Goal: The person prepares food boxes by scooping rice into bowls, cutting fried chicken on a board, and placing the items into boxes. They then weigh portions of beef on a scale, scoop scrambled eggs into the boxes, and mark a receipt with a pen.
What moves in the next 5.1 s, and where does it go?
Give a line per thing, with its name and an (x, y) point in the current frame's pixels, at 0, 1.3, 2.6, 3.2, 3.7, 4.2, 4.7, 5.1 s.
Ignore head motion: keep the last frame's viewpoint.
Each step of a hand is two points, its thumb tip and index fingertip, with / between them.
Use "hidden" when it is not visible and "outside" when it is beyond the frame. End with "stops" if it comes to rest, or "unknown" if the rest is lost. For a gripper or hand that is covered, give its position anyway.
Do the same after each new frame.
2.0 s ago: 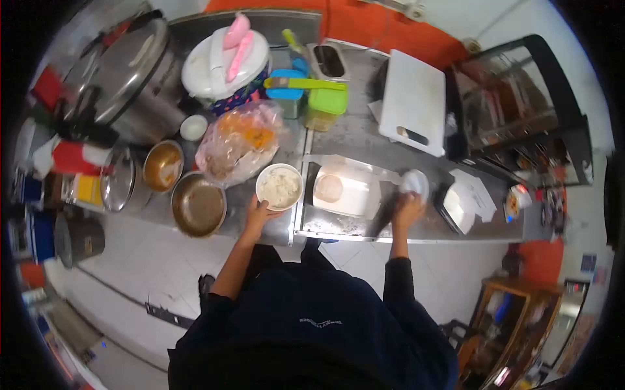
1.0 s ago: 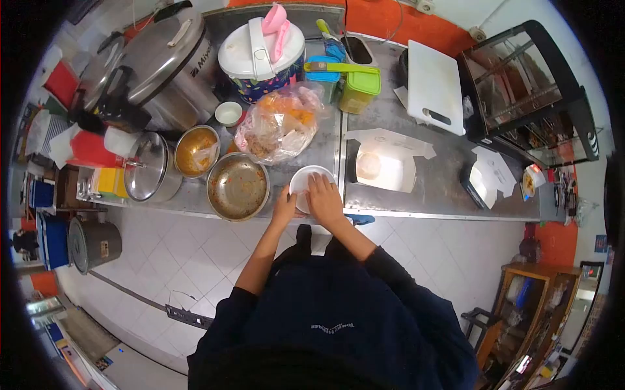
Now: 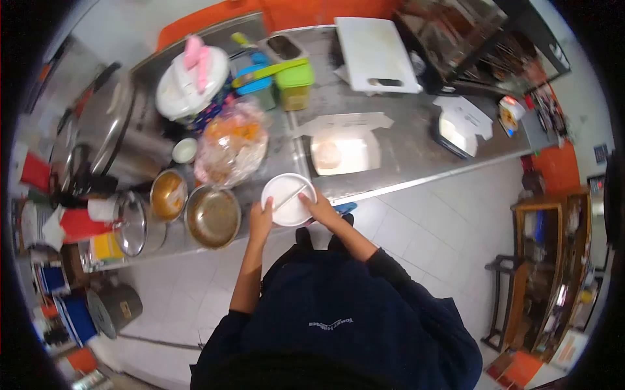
white paper bowl of rice: (289, 201) (405, 135) (475, 114) stops
round white divided bowl insert: (289, 199) (405, 133) (476, 113) stops
open takeaway box with white rice: (460, 128) (463, 126) (493, 114) stops
white cutting board: (375, 55) (375, 55) (375, 55) (361, 69) (363, 158) (374, 143) stops
left hand: (270, 198)/(270, 203) (414, 134)/(403, 135) (390, 91)/(387, 96) (349, 99)/(348, 97) (318, 164)/(326, 174) (478, 113)/(478, 103) (511, 132)/(514, 130) (534, 152)/(538, 151)
right hand: (299, 197)/(306, 191) (482, 128)/(482, 129) (434, 67)/(429, 64) (472, 71)/(470, 68) (476, 95)/(477, 89) (482, 117)/(484, 110) (513, 125)/(505, 114) (544, 128)/(531, 110)

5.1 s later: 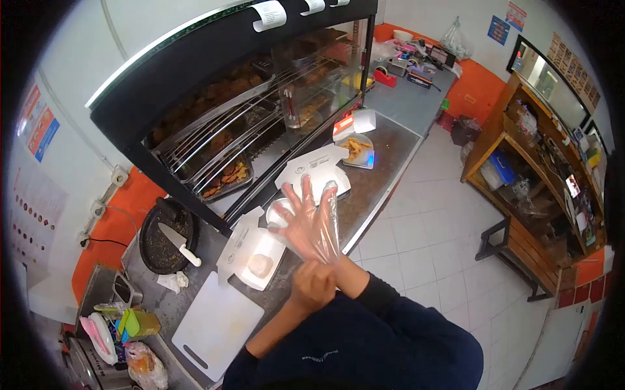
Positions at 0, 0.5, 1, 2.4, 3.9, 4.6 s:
white-handled knife: (180, 245) (180, 245) (180, 245) (180, 245) (220, 341) (219, 332)
fried chicken fillet: hidden hidden hidden (215, 317) (212, 334) (212, 334)
left hand: (330, 268)/(331, 264) (277, 277)/(263, 270) (254, 302)/(244, 302) (201, 361)/(199, 360) (192, 328)/(184, 320) (191, 317)/(182, 307)
right hand: (334, 192)/(302, 179) (221, 122)/(217, 113) (166, 109)/(169, 102) (215, 309)/(211, 307) (225, 348)/(232, 345) (221, 336)/(231, 333)

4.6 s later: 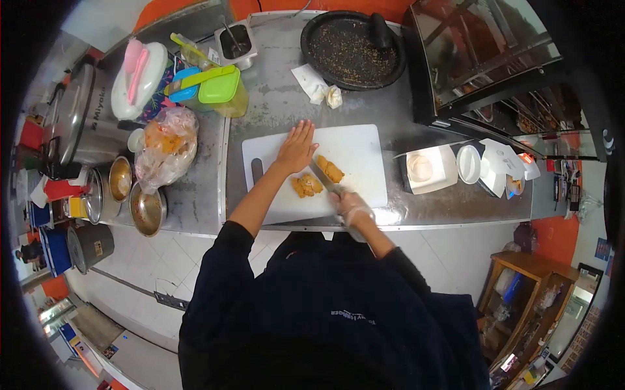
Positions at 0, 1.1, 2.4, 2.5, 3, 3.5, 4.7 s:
white-handled knife: (325, 182) (365, 162) (365, 162) (365, 162) (365, 162) (365, 162) (322, 194)
fried chicken fillet: (317, 177) (310, 183) (435, 161) stops
fried chicken fillet: hidden hidden hidden hidden hidden (350, 167) (326, 176)
left hand: (317, 144)/(312, 124) (254, 167)/(245, 154) (404, 185)/(390, 181) (404, 193)/(391, 188) (374, 202)/(363, 197) (272, 188)/(270, 182) (316, 157)/(313, 138)
right hand: (335, 194)/(343, 197) (300, 191)/(309, 170) (555, 76)/(560, 69) (548, 57)/(552, 50) (571, 84)/(570, 76) (363, 182)/(358, 161) (335, 208)/(340, 205)

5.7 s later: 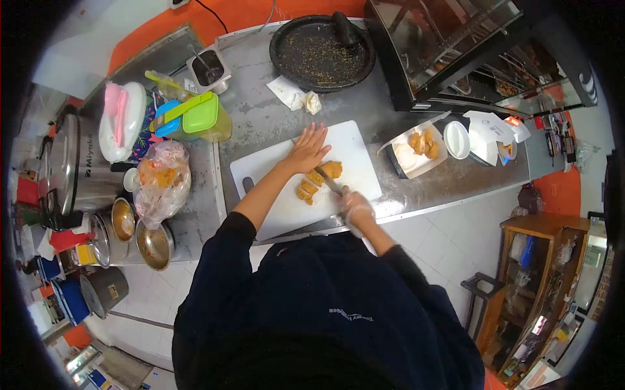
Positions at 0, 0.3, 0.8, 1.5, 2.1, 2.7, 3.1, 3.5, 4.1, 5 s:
white-handled knife: (331, 182) (343, 183) (356, 154) (371, 175) stops
fried chicken fillet: (317, 179) (317, 179) (317, 179) (356, 163) (491, 150) stops
sliding glass door: hidden hidden hidden (532, 99) (532, 99) (538, 92) (523, 82) (508, 71) stops
sliding glass door: hidden hidden hidden hidden (539, 101) (541, 94) (540, 92) (532, 86) (515, 76) (515, 76)
bunch of fried strips: (507, 149) (507, 149) (507, 149) (507, 149) (507, 149) (507, 149) (507, 149) (507, 149) (507, 149) (515, 138)
left hand: (329, 149)/(325, 129) (345, 150)/(343, 132) (283, 137)/(276, 122) (277, 147)/(272, 135) (470, 132)/(461, 123) (533, 105)/(536, 100) (525, 101)/(527, 94) (512, 94)/(513, 89) (525, 117)/(527, 110) (511, 137)/(510, 131)
right hand: (340, 195)/(348, 197) (351, 199)/(355, 194) (357, 167)/(370, 161) (359, 153)/(356, 155) (499, 156)/(499, 147) (556, 121)/(555, 119) (559, 111)/(559, 111) (552, 105)/(551, 104) (539, 122)/(535, 113) (521, 139)/(517, 133)

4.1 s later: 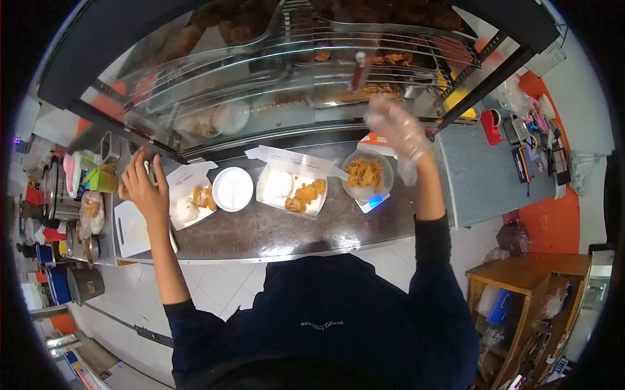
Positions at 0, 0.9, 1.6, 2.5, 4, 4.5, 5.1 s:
fried chicken fillet: (306, 195) (306, 195) (306, 195) (306, 195) (306, 195) (305, 194) (316, 180)
bunch of fried strips: (365, 175) (370, 168) (373, 92) (366, 92) stops
left hand: (157, 159)/(147, 150) (225, 179)/(221, 172) unknown
right hand: (372, 126)/(372, 110) (379, 166)/(376, 158) (396, 89)/(388, 77) (364, 143)/(364, 139) (368, 223)/(368, 215) (354, 228)/(354, 220) (399, 198)/(401, 196)

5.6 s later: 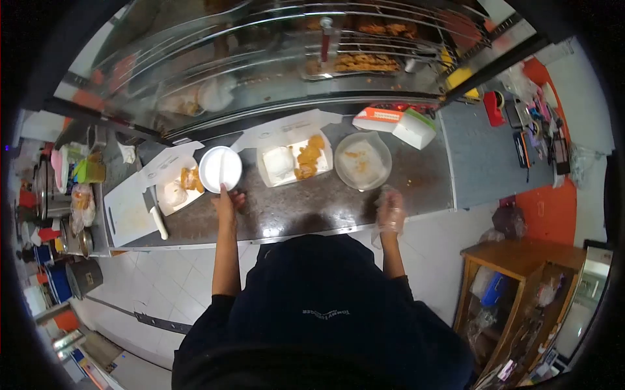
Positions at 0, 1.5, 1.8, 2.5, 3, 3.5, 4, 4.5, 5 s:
white paper bowl of rice: (221, 172) (368, 151) stops
round white divided bowl insert: (221, 170) (365, 149) stops
white, orange and green carton: (396, 125) (396, 125) (396, 125) (423, 144) (424, 226) (257, 200) (246, 176) stops
steel pan of beef: hidden (426, 72) (426, 73) (461, 103) (458, 145) (449, 159) stops
steel pan lid: hidden (420, 66) (419, 67) (450, 89) (451, 135) (442, 148) (441, 149) (465, 166) (479, 168)
black-handled serving spoon: hidden hidden hidden (485, 122) (480, 166) (462, 184) (462, 184) (462, 184) (455, 160)
left hand: (224, 185)/(227, 189) (355, 179)/(335, 179) (371, 186)/(358, 182) (446, 178)/(445, 173) (413, 254)/(417, 251) (282, 235)/(284, 234) (317, 189)/(308, 182) (424, 207)/(417, 203) (401, 191)/(386, 174)
right hand: (382, 198)/(385, 192) (432, 68)/(431, 61) (437, 70)/(429, 77) (477, 116)/(472, 122) (472, 163)/(470, 167) (458, 181)/(452, 188) (446, 154)/(448, 149) (469, 174)/(468, 165) (463, 177)/(463, 169)

